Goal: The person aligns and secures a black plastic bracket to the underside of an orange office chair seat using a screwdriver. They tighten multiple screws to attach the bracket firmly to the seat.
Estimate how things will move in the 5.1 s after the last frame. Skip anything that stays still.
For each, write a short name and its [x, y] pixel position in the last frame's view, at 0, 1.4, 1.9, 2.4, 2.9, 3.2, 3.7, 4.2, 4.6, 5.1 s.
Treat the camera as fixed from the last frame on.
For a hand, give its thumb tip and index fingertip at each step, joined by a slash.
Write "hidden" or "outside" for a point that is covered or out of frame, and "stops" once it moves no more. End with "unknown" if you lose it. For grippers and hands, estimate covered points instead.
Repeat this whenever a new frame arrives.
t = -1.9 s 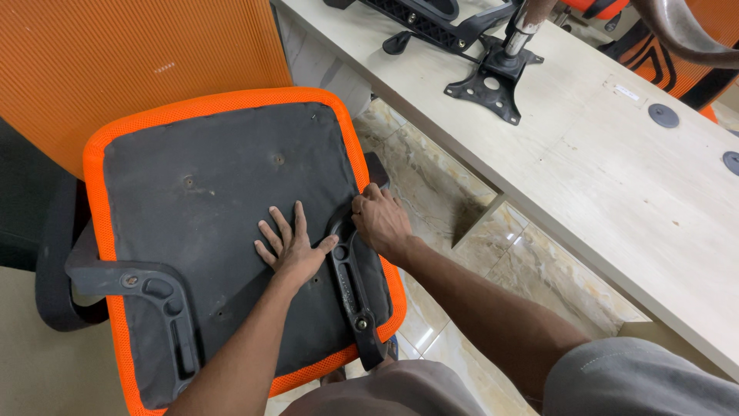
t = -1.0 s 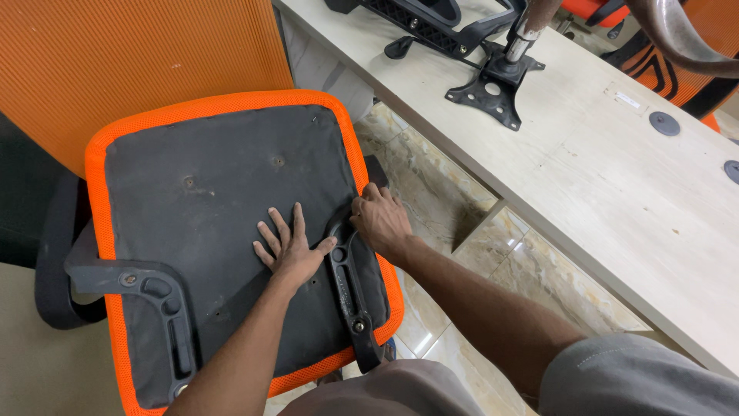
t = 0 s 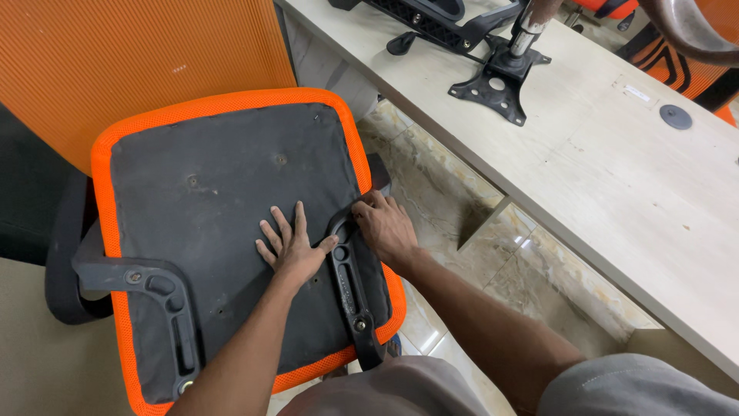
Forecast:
left hand: [338, 240]/[300, 205] [336, 240]/[298, 206] [334, 244]/[296, 218] [352, 270]/[325, 241] stops
right hand: [358, 219]/[354, 211] [354, 219]/[356, 212] [368, 286]/[372, 279] [370, 337]/[362, 325] [367, 331]/[370, 323] [378, 333]/[368, 324] [367, 336]/[365, 323] [378, 336]/[362, 326] [367, 335]/[365, 326] [369, 330]/[365, 322]

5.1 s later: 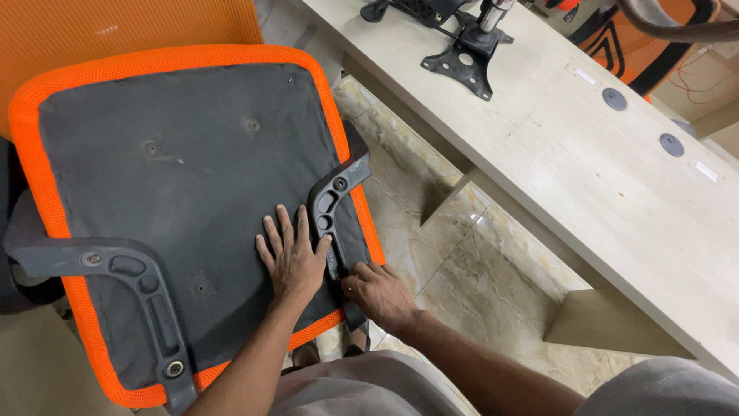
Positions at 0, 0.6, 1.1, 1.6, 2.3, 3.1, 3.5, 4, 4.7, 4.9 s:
black-handled screwdriver: hidden outside outside outside outside [650, 304] [596, 283] [528, 320] [439, 319] [381, 323]
left hand: [329, 238]/[302, 208] [321, 243]/[299, 206] [429, 219]/[430, 195] [589, 250]/[595, 235] [624, 272]/[609, 237] [625, 289]/[640, 273] [556, 277]/[573, 259] [492, 316]/[503, 300] [420, 338]/[412, 333] [364, 355]/[355, 328]
right hand: [349, 295]/[345, 289] [389, 255]/[388, 250] [494, 223]/[487, 217] [642, 268]/[633, 262] [736, 308]/outside [658, 300]/[641, 281] [633, 276]/[618, 268] [560, 316]/[556, 310] [434, 325]/[435, 315] [373, 346]/[380, 325]

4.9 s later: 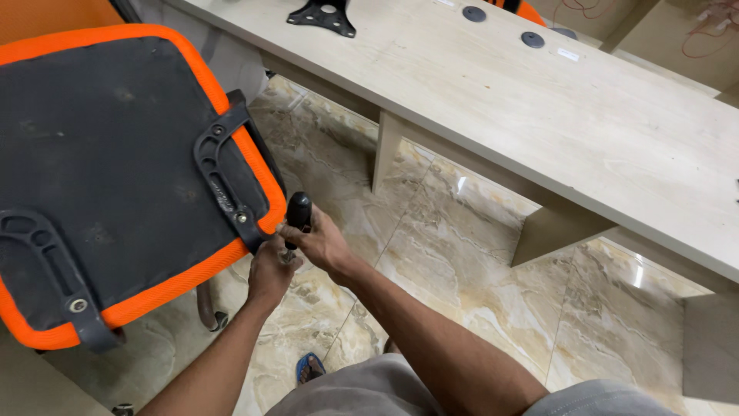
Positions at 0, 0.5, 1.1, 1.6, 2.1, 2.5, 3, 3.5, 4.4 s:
black-handled screwdriver: [297, 222] [261, 184] [243, 100] [244, 95] [249, 77] [233, 75] [216, 73] [214, 72] [185, 79]
left hand: [300, 262]/[289, 244] [212, 245]/[196, 227] [195, 174]/[194, 162] [222, 161]/[218, 135] [225, 164]/[217, 131] [231, 165]/[212, 134] [230, 162]/[211, 131] [230, 165]/[212, 132] [224, 167]/[211, 129]
right hand: [279, 226]/[290, 217] [246, 179]/[261, 171] [229, 99]/[254, 96] [238, 91]/[267, 94] [252, 79]/[279, 75] [234, 88]/[244, 75] [216, 91]/[223, 73] [214, 92]/[220, 71] [186, 101]/[186, 70]

